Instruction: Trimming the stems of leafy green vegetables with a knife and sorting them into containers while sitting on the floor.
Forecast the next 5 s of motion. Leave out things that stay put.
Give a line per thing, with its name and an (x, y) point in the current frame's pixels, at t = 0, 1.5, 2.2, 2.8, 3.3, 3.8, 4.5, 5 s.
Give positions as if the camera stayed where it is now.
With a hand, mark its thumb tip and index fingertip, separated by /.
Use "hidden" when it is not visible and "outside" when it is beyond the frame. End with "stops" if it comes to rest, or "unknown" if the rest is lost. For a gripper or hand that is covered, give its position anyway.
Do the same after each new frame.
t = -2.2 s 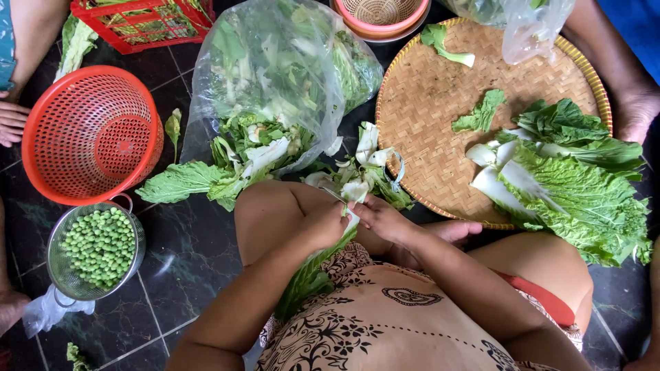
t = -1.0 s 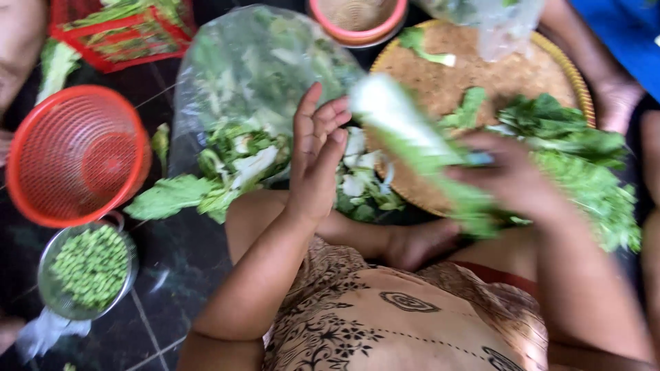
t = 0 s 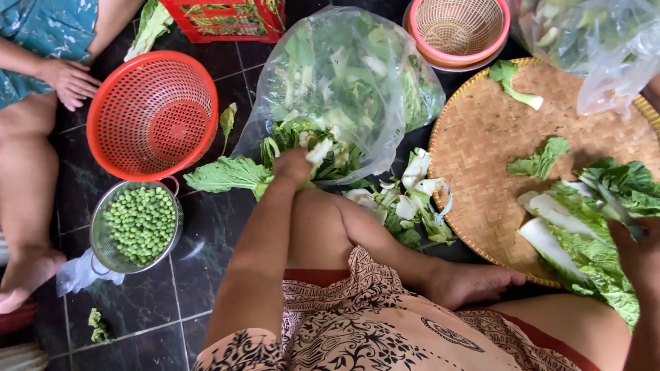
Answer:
small knife with blue handle: (625, 220) hidden (505, 175) (443, 156) (402, 143) (277, 144) (269, 151) (264, 156)
short pale cabbage leaf: (315, 156) (389, 251) (463, 225) (608, 247) hidden hidden hidden hidden
left hand: (308, 164)/(308, 161) (403, 235)/(399, 217) (436, 239)/(438, 214) (404, 230)/(410, 217) (242, 232)/(226, 229) (259, 260)/(232, 256) (264, 258)/(235, 254) (265, 261)/(239, 256)
right hand: (613, 224)/(630, 227) (426, 223)/(417, 212) (471, 193)/(485, 202) (623, 241)/(627, 222) (402, 163)/(393, 146) (280, 157)/(280, 144) (140, 150)/(154, 141) (241, 122)/(239, 110)

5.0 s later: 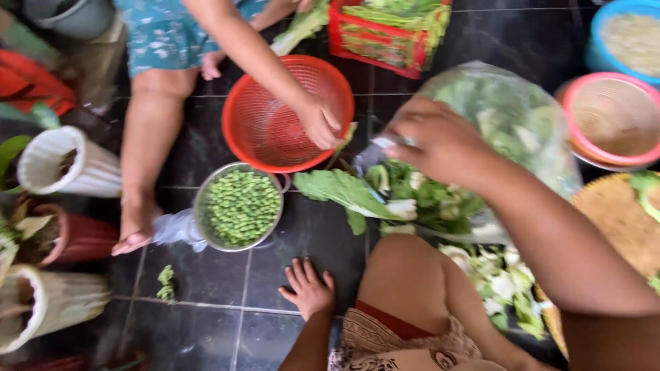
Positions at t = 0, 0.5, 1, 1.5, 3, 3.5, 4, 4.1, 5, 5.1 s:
large knife with gray handle: (375, 150) (626, 275) outside outside (594, 326) (588, 330) outside outside hidden hidden
broad green leaf with white stem: (348, 193) (348, 193) (330, 190) (356, 200) (489, 340) (492, 344) (564, 369) outside outside outside
left hand: (326, 275)/(304, 261) (340, 234)/(338, 222) (371, 211)/(368, 195) (328, 160)/(325, 155) (491, 312)/(480, 306) (485, 301)/(481, 297) (523, 279)/(510, 261) (575, 260)/(596, 229) (522, 248)/(509, 224) (495, 236)/(482, 217)
right hand: (396, 154)/(395, 141) (602, 360)/(594, 294) (627, 354)/(648, 333) (607, 343)/(609, 317) (523, 306)/(511, 325) (518, 302)/(505, 323) (550, 285)/(523, 293) (556, 289)/(555, 275) outside (639, 356)/(635, 363)

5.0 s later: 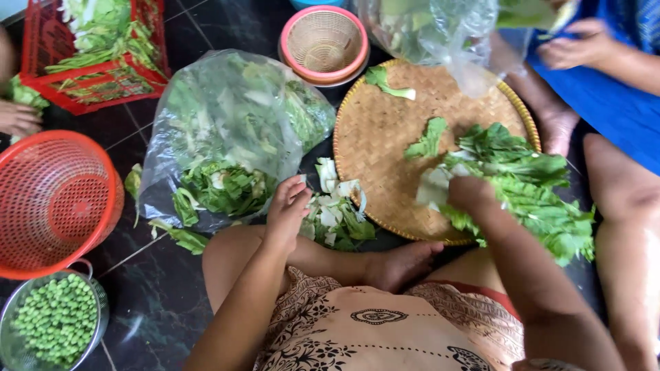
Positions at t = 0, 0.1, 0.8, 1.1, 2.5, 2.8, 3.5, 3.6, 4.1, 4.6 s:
large knife with gray handle: hidden hidden (432, 188) (373, 161) (314, 100) (305, 109) (327, 129) (323, 128) (289, 153) (288, 199)
broad green leaf with white stem: (500, 201) (488, 201) (464, 215) stops
clear plastic bag of greens: (233, 134) (233, 134) (233, 134) (221, 140) (224, 132) (230, 131) stops
thick pale stem piece: hidden hidden hidden hidden hidden (232, 189) (305, 207) stops
slim bok choy leaf: hidden hidden hidden hidden hidden hidden hidden hidden (203, 196) (275, 232)
left hand: (308, 189)/(298, 177) (293, 193)/(283, 184) (246, 183)/(248, 180) (245, 128)/(247, 118) (239, 174)/(233, 159) (221, 192)/(222, 186) (210, 178)/(208, 171) (210, 177)/(202, 167) (197, 179)/(197, 176) (286, 203)/(290, 204)
right hand: (454, 195)/(459, 197) (449, 200)/(453, 205) (431, 213)/(452, 193) (347, 192)/(365, 182) (302, 137)/(305, 127) (295, 142)/(305, 134) (318, 153)/(323, 149) (316, 154)/(321, 152) (295, 178)/(290, 192) (317, 211)/(304, 192)

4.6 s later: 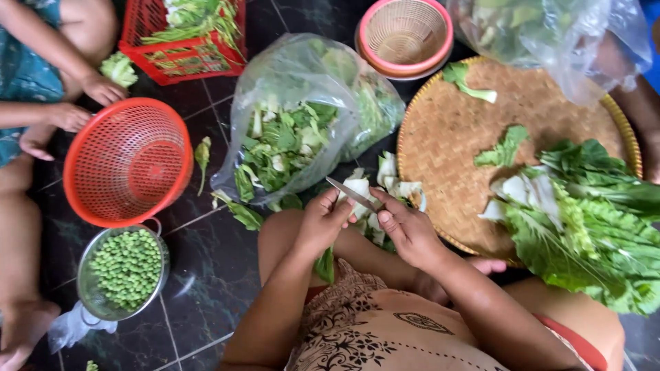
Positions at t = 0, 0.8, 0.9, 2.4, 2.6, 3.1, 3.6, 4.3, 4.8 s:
large knife with gray handle: (357, 197) (364, 227) (363, 229) (550, 125) (565, 126) (569, 138) (553, 180) (551, 165) (550, 156)
slim bok choy leaf: (338, 227) (351, 255) (352, 256) (656, 190) (656, 157) (597, 155) (586, 147) stops
pile of trimmed leafy greens: (577, 227) (577, 227) (577, 227) (577, 227) (577, 227) (577, 227) (575, 226) (591, 218) (554, 234)
left hand: (351, 200)/(355, 201) (371, 235)/(377, 239) (371, 238)/(378, 239) (357, 189)/(347, 168) (312, 191)/(306, 176) (401, 210)/(402, 195) (499, 179)/(514, 172) (542, 177)/(533, 169) (523, 214)/(532, 217)
right hand: (386, 214)/(373, 192) (389, 238)/(378, 207) (387, 239)/(373, 212) (570, 132)/(570, 121) (590, 127)/(590, 131) (590, 146)/(590, 141) (577, 199)/(570, 186) (627, 213)/(614, 190) (573, 176)/(562, 169)

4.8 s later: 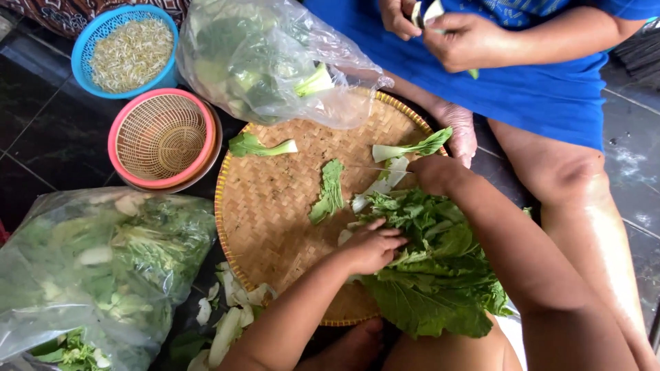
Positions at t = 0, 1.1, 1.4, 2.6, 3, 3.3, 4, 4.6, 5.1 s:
large knife with gray handle: (390, 170) (374, 156) (384, 157) (328, 264) (321, 313) (333, 314) (312, 333) (313, 330) (285, 345)
wilted yellowish leaf: hidden hidden hidden hidden hidden hidden outside (209, 335) (209, 335)
pile of trimmed leafy greens: (428, 263) (421, 252) (428, 245) (434, 241) stops
left hand: (394, 253)/(406, 245) (400, 224)/(405, 211) (401, 209)/(404, 196) outside (98, 325)/(76, 309) (98, 315)/(102, 313) outside (96, 353)/(86, 321) outside
right hand: (418, 181)/(408, 175) (400, 161)/(396, 159) (413, 164)/(407, 158) (336, 293)/(333, 287) (319, 324)/(309, 312) (329, 325)/(322, 315) (314, 349)/(309, 343) (313, 347)/(305, 334) (289, 369)/(279, 353)

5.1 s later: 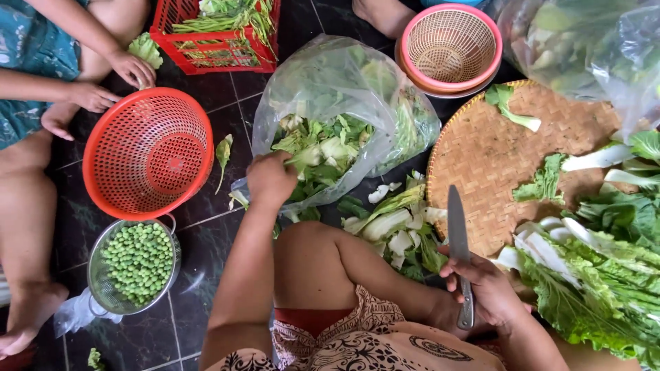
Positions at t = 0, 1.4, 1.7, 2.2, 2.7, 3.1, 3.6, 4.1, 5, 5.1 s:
large knife with gray handle: (459, 247) (412, 235) (406, 235) (394, 227) (433, 203) (472, 221) (633, 160) (593, 119) (462, 237) (474, 241)
bok choy piece with thick base: (303, 159) (383, 273) (384, 276) (384, 282) (398, 242) (442, 232) (612, 161) (610, 140) hidden hidden
left hand: (288, 168)/(288, 158) (401, 240)/(402, 246) (405, 248)/(406, 252) (406, 259)/(413, 269) (390, 233)/(392, 216) (445, 253)/(460, 240) (441, 233)/(449, 224) (437, 221)/(441, 209) (352, 185)/(351, 180) (327, 174)/(318, 164)
right hand: (456, 263)/(442, 250) (439, 252)/(423, 239) (431, 251)/(417, 245) (418, 240)/(404, 225) (425, 224)/(421, 218) (468, 230)/(451, 234) (603, 185)/(613, 181) (559, 150)/(599, 147) (461, 249)/(454, 242) (471, 251)/(464, 244)

